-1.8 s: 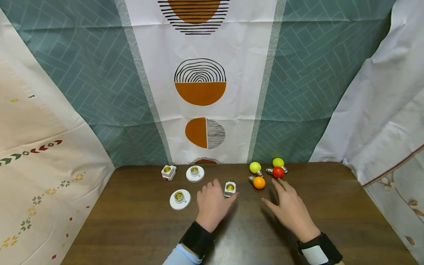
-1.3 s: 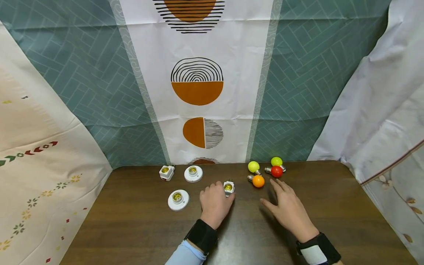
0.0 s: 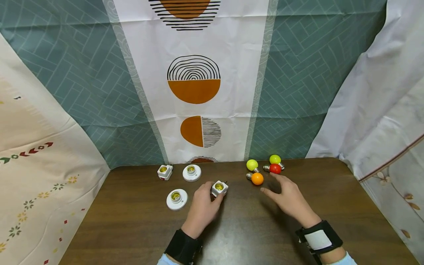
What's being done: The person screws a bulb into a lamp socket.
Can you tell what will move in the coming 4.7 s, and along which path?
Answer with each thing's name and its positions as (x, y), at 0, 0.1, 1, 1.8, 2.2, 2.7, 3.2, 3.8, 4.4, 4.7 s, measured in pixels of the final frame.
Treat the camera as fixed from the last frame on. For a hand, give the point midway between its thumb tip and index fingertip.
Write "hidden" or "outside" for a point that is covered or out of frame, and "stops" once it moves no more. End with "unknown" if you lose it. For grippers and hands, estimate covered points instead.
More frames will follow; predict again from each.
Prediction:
white square lamp socket: (219, 189) (219, 189) (219, 189) (219, 192) (221, 191) (226, 189) stops
orange light bulb: (256, 178) (256, 178) (256, 179) (260, 188) (261, 180) (258, 175) (245, 174) (236, 182) stops
left hand: (217, 190) (217, 190) (217, 189) (216, 193) (219, 191) (225, 190) (228, 189) (231, 188) stops
right hand: (264, 181) (264, 178) (251, 180) (257, 189) (257, 180) (253, 176) (241, 176) (232, 183) stops

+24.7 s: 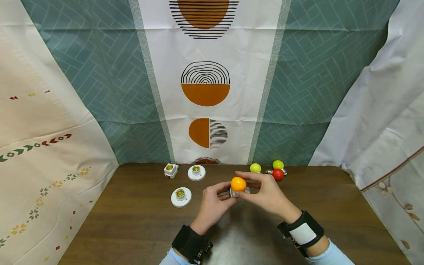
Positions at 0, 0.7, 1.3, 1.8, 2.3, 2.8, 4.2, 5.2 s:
right hand: (235, 184) (235, 184) (234, 186) (235, 183) (235, 184) (235, 184) (236, 185) (236, 193)

